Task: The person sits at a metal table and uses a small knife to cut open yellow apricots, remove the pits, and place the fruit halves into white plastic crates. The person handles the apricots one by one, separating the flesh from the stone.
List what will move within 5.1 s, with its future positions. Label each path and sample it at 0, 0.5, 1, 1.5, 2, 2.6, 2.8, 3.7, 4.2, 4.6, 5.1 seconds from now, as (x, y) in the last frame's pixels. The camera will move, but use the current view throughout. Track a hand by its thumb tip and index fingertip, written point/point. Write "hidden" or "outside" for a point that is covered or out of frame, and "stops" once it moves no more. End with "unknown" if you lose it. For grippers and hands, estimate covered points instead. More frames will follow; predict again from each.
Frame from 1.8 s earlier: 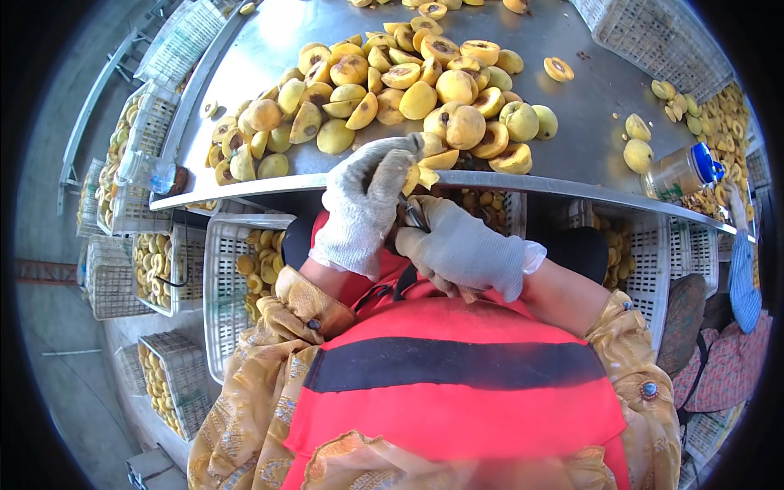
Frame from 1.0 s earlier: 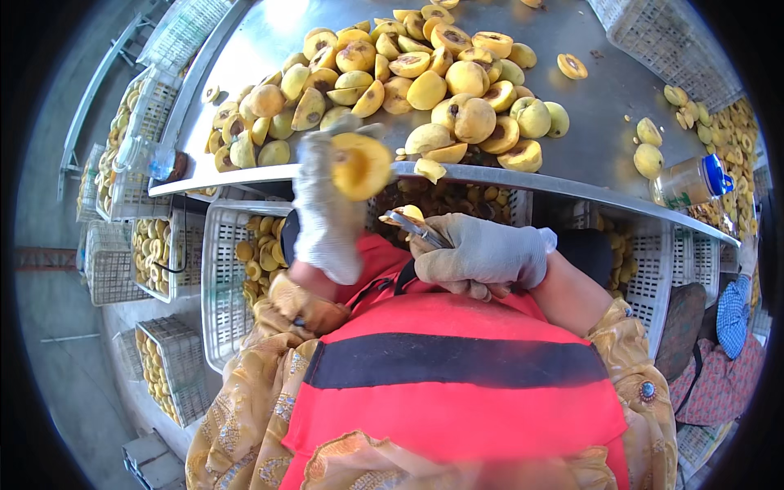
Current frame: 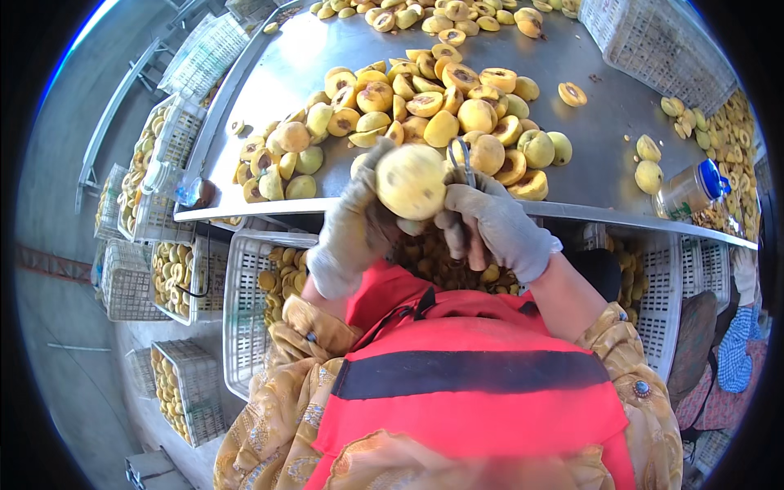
small metal loop pitting knife: (462, 165) (447, 212) (438, 230) (449, 229) (460, 238) hidden hidden (395, 266) (386, 249) (401, 250) (393, 242)
yellow apricot half: (412, 181) (416, 216) (411, 223) (411, 198) (400, 214) (362, 230) (352, 224) (369, 241) (354, 227) (373, 230) (365, 225)
left hand: (364, 168)/(382, 141) (355, 191)/(422, 188) (367, 184)/(408, 183) (433, 201)/(405, 165) (448, 211)/(421, 176) (414, 221)/(388, 186) (412, 216)/(372, 182) (404, 236)/(412, 218) (390, 206)/(396, 193) (402, 210)/(411, 197) (357, 195)/(385, 181)
right hand: (448, 195)/(450, 208) (450, 236)/(459, 224) (438, 248)/(443, 225) (432, 243)/(428, 232) (444, 255)/(444, 251) (408, 267)/(418, 265) (409, 254)/(402, 237) (399, 279)/(413, 279) (387, 272)/(407, 274) (395, 280)/(415, 284) (392, 280)/(407, 282)

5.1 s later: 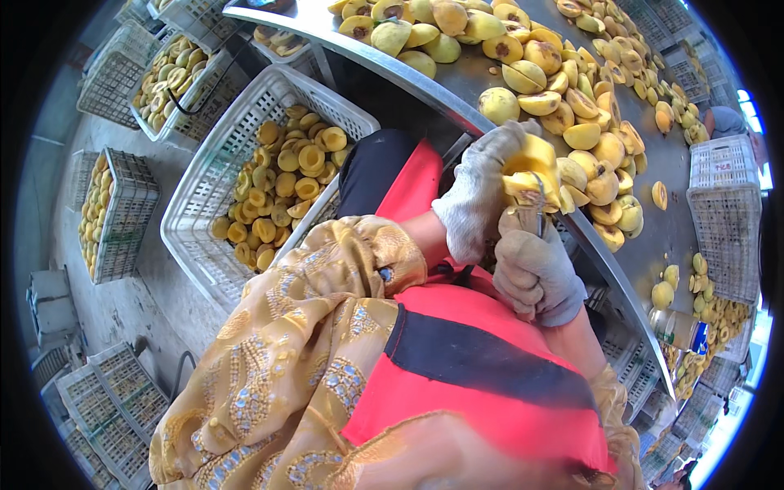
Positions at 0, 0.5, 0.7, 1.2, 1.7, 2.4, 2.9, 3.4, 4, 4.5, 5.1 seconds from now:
small metal loop pitting knife: (535, 206) hidden hidden hidden hidden hidden (540, 249) (586, 253) (529, 241) (544, 239) (566, 236)
yellow apricot half: (532, 171) (253, 211) (222, 259) hidden hidden hidden hidden hidden hidden hidden hidden
yellow apricot half: (499, 107) (499, 107) (499, 107) (499, 107) (499, 107) (499, 107) (499, 107) (504, 109) (499, 111) (479, 159) (533, 183)
left hand: (514, 129)/(538, 139) (235, 194)/(245, 191) (214, 237)/(214, 239) (263, 255)/(249, 248) (252, 222)/(244, 222) (184, 222)/(189, 226) (283, 57)/(276, 37) (503, 131)/(507, 90) (481, 65)/(518, 97) (456, 101)/(505, 132) (523, 135)/(543, 172)
right hand: (508, 241)/(517, 252) (529, 226)/(524, 236) (532, 223)/(529, 232) (536, 223)/(533, 233) (535, 226)/(534, 236) (544, 238)/(543, 248) (531, 260)/(536, 263) (581, 268)/(571, 267) (540, 261)/(549, 248) (485, 289)/(481, 280) (554, 260)/(550, 261)

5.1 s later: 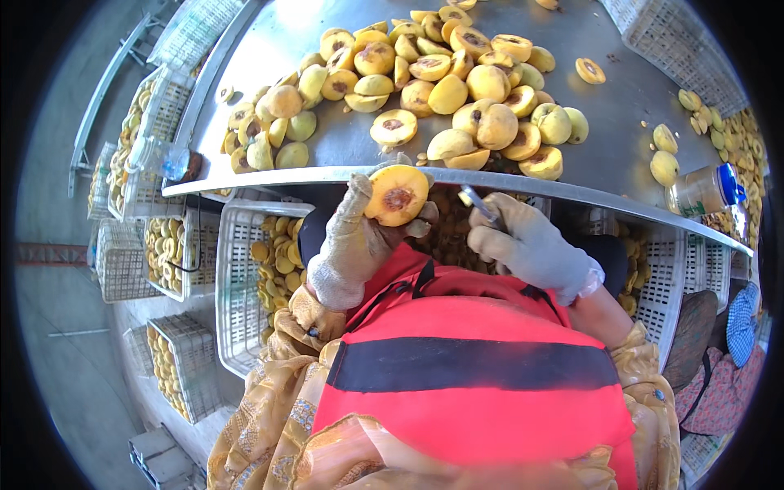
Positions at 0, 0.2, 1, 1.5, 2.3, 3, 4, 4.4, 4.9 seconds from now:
small metal loop pitting knife: (480, 206) (454, 194) (436, 197) (433, 184) (440, 232) (502, 212) (459, 182) (448, 193) (462, 208)
yellow apricot half: (396, 195) (415, 180) (413, 170) (413, 170) (441, 203) hidden hidden hidden hidden
yellow apricot half: (393, 127) (393, 127) (393, 127) (393, 127) (393, 127) (393, 127) (415, 164) (420, 165) (456, 186)
left hand: (348, 173)/(410, 172) (372, 158)/(409, 141) (412, 158)/(406, 134) (397, 179)/(384, 129) (434, 176)/(454, 175) (345, 163)/(332, 127) (371, 146)/(416, 134) (431, 179)/(407, 129) (435, 168)/(460, 152)
right hand: (475, 239)/(483, 237) (449, 225)/(461, 221) (422, 221)/(429, 219) (424, 212)/(427, 187) (435, 270)/(450, 286) (506, 255)/(518, 266) (452, 206)/(461, 199) (434, 211)/(437, 203) (457, 239)/(468, 257)

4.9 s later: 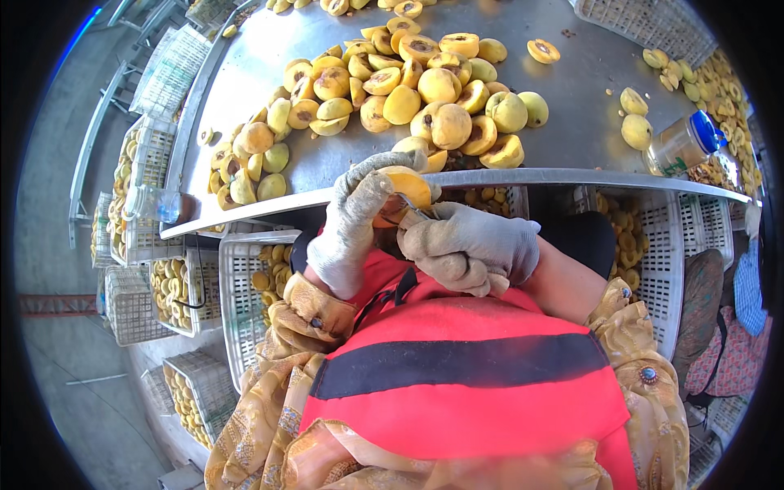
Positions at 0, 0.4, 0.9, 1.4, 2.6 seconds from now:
small metal loop pitting knife: (412, 212) (400, 230) (443, 228) (439, 179) (410, 217)
yellow apricot half: (403, 192) (324, 195) hidden hidden hidden
yellow apricot half: (410, 148) (410, 148) (410, 148) (376, 155) (402, 201)
left hand: (378, 180)/(409, 159) (287, 184)/(313, 168) (401, 151)/(378, 122) (337, 160)/(362, 120) (384, 180)/(402, 162)
right hand: (411, 242)/(425, 257) (418, 266)/(432, 269) (451, 261)/(456, 261) (438, 215)/(445, 233) (407, 256)/(413, 263)

